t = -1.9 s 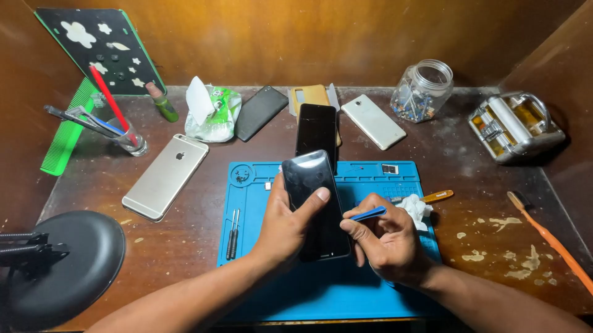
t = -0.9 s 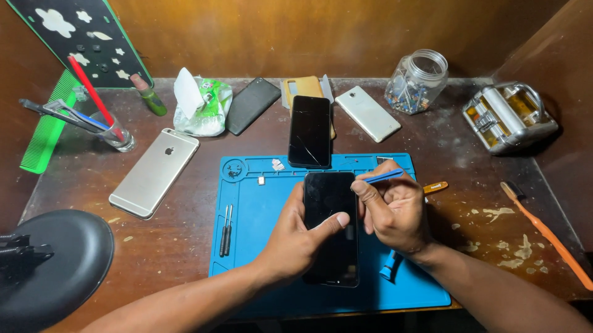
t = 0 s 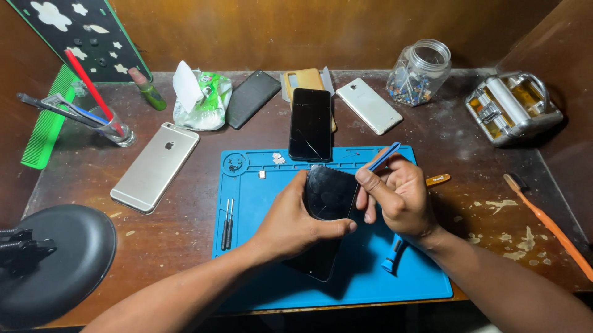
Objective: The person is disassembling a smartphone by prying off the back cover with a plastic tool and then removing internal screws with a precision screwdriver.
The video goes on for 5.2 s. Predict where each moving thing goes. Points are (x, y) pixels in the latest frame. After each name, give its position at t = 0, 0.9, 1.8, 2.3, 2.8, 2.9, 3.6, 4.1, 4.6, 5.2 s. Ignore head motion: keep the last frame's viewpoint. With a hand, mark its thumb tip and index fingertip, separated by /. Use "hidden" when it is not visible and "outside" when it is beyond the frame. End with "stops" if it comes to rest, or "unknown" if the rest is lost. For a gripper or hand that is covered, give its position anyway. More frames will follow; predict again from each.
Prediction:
black smartphone: (322, 222) (310, 207) (314, 208) (321, 216) (321, 217) (319, 213) (321, 216) (323, 216) (326, 219) (327, 224)
left hand: (356, 224)/(329, 186) (343, 204)/(310, 153) (327, 195)/(315, 159) (331, 205)/(318, 158) (334, 206)/(319, 155) (330, 203)/(315, 153) (359, 229)/(316, 157) (353, 228)/(316, 156) (354, 231)/(323, 154) (349, 246)/(327, 172)
right hand: (358, 169)/(359, 183) (354, 170)/(362, 158) (354, 166)/(361, 165) (359, 158)/(361, 158) (364, 153)/(366, 158) (367, 155)/(369, 160) (358, 169)/(367, 173) (358, 165)/(365, 168) (363, 164)/(354, 175) (352, 169)/(352, 174)

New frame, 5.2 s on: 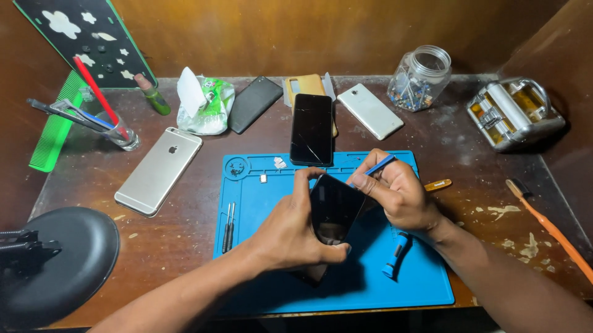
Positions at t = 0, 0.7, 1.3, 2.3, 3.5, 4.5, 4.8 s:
black smartphone: (326, 228) (320, 228) (314, 208) (321, 217) (314, 230) (324, 159) (300, 169)
blue plastic pry tool: (376, 166) (368, 167) (373, 170) (372, 167) (359, 183) (403, 171) (366, 191)
left hand: (348, 250)/(327, 177) (345, 248)/(331, 174) (331, 230)/(316, 178) (340, 243)/(327, 188) (305, 258)/(335, 202) (317, 174)/(304, 154) (316, 174)/(295, 148)
right hand: (352, 173)/(352, 178) (350, 186)/(350, 187) (353, 180)/(352, 182) (352, 175)/(354, 178) (348, 195)/(349, 197) (368, 168)/(377, 169) (340, 199)/(346, 194)

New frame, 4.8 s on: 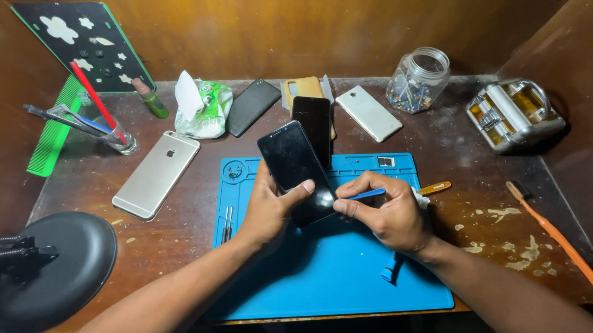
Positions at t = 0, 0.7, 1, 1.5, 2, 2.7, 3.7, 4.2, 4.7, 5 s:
black smartphone: (297, 173) (313, 190) (301, 179) (300, 179) (300, 182) (312, 197) (296, 187) (307, 199) (323, 217) (325, 218)
blue plastic pry tool: (364, 195) (371, 191) (389, 180) (378, 182) (358, 201) (364, 195) (381, 191) (391, 188) (390, 172) (389, 173)
left hand: (314, 178)/(292, 152) (343, 220)/(318, 166) (326, 196)/(300, 155) (315, 185)/(302, 156) (312, 182)/(303, 161) (327, 202)/(320, 166) (325, 195)/(290, 167) (334, 202)/(309, 174) (352, 228)/(332, 195) (351, 229)/(326, 193)
right hand: (338, 203)/(344, 198) (341, 196)/(347, 189) (357, 182)/(348, 180) (347, 197)/(350, 192) (343, 201)/(338, 183) (346, 191)/(344, 181) (324, 235)/(329, 239) (363, 181)/(360, 176) (377, 171)/(369, 166) (370, 176)/(367, 169)

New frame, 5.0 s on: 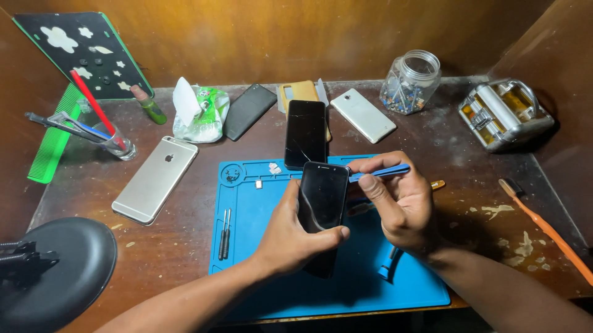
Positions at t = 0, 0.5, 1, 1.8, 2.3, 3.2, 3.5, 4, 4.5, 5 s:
black smartphone: (321, 217) (325, 223) (324, 217) (312, 214) (308, 216) (314, 220) stops
blue plastic pry tool: (382, 172) (388, 167) (384, 174) (383, 161) (361, 157) (366, 167) (369, 165) (368, 163) (368, 163) (358, 164)
left hand: (346, 227)/(321, 193) (350, 238)/(319, 202) (350, 231)/(321, 192) (342, 209)/(327, 188) (326, 192)/(316, 187) (334, 202)/(317, 176) (337, 205)/(318, 180) (346, 218)/(309, 185) (339, 223)/(308, 187) (341, 236)/(312, 193)
right hand: (363, 175)/(360, 168) (362, 175)/(357, 173) (359, 181)/(359, 175) (370, 157)/(367, 164) (354, 150)/(344, 155) (348, 171)/(353, 168) (347, 168)/(353, 167) (348, 167)/(349, 169) (351, 165)/(350, 168) (344, 176)/(343, 178)

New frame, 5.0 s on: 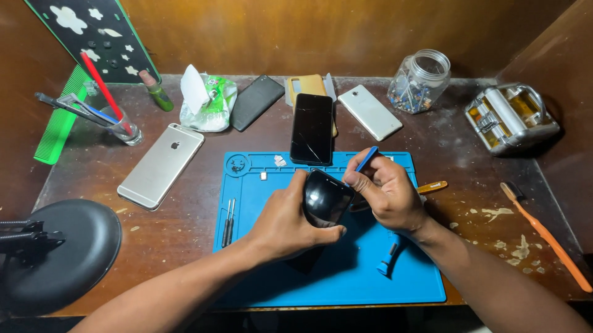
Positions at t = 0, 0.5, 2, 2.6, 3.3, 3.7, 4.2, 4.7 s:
black smartphone: (317, 217) (319, 222) (315, 236) (314, 235) (311, 215) (309, 208) (311, 211) (311, 213)
blue plastic pry tool: (365, 161) (361, 165) (340, 173) (337, 187) (382, 156) (378, 171) (373, 169) (373, 170)
left hand: (345, 231)/(317, 188) (347, 245)/(320, 196) (330, 263)/(329, 201) (332, 261)/(326, 204) (344, 216)/(324, 176) (343, 205)/(314, 154) (339, 190)/(325, 156) (338, 188)/(326, 157)
right hand: (350, 172)/(349, 174) (344, 172)/(342, 176) (333, 182)/(337, 194) (331, 193)/(334, 199) (362, 156)/(360, 154) (351, 165)/(352, 174) (352, 167)/(350, 171) (347, 170)/(348, 173)

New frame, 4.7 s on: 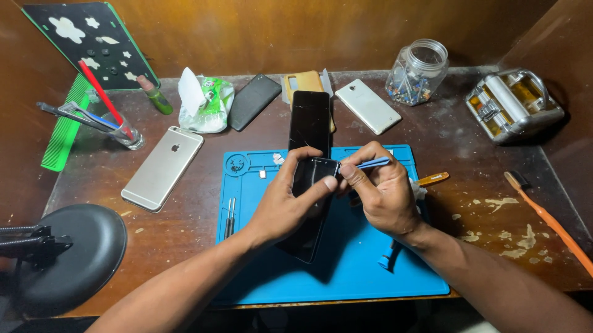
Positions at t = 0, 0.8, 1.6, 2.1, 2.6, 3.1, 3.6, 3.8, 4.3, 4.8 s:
black smartphone: (309, 209) (316, 209) (299, 202) (301, 203) (300, 204) (298, 201) (289, 204) (279, 203) (272, 194) (281, 198)
blue plastic pry tool: (369, 164) (373, 162) (357, 165) (342, 185) (339, 218) (340, 211) (342, 201) (346, 197) (358, 182) (395, 134)
dark phone back cover: hidden hidden hidden hidden hidden (315, 199) (310, 198) (310, 194) (315, 184) (353, 132)
left hand: (334, 183)/(322, 153) (347, 196)/(337, 147) (315, 171)/(313, 150) (315, 167)/(309, 148) (313, 164)/(305, 147) (306, 169)/(302, 149) (291, 159)/(290, 153) (281, 168)/(282, 157) (260, 159)/(266, 143) (268, 163)/(282, 140)
right hand: (343, 165)/(344, 168) (347, 159)/(350, 167) (337, 165)/(335, 173) (320, 185)/(326, 189) (316, 218)/(325, 227) (324, 220)/(329, 224) (322, 213)/(329, 216) (326, 209)/(333, 211) (340, 195)/(342, 197) (378, 144)/(379, 144)

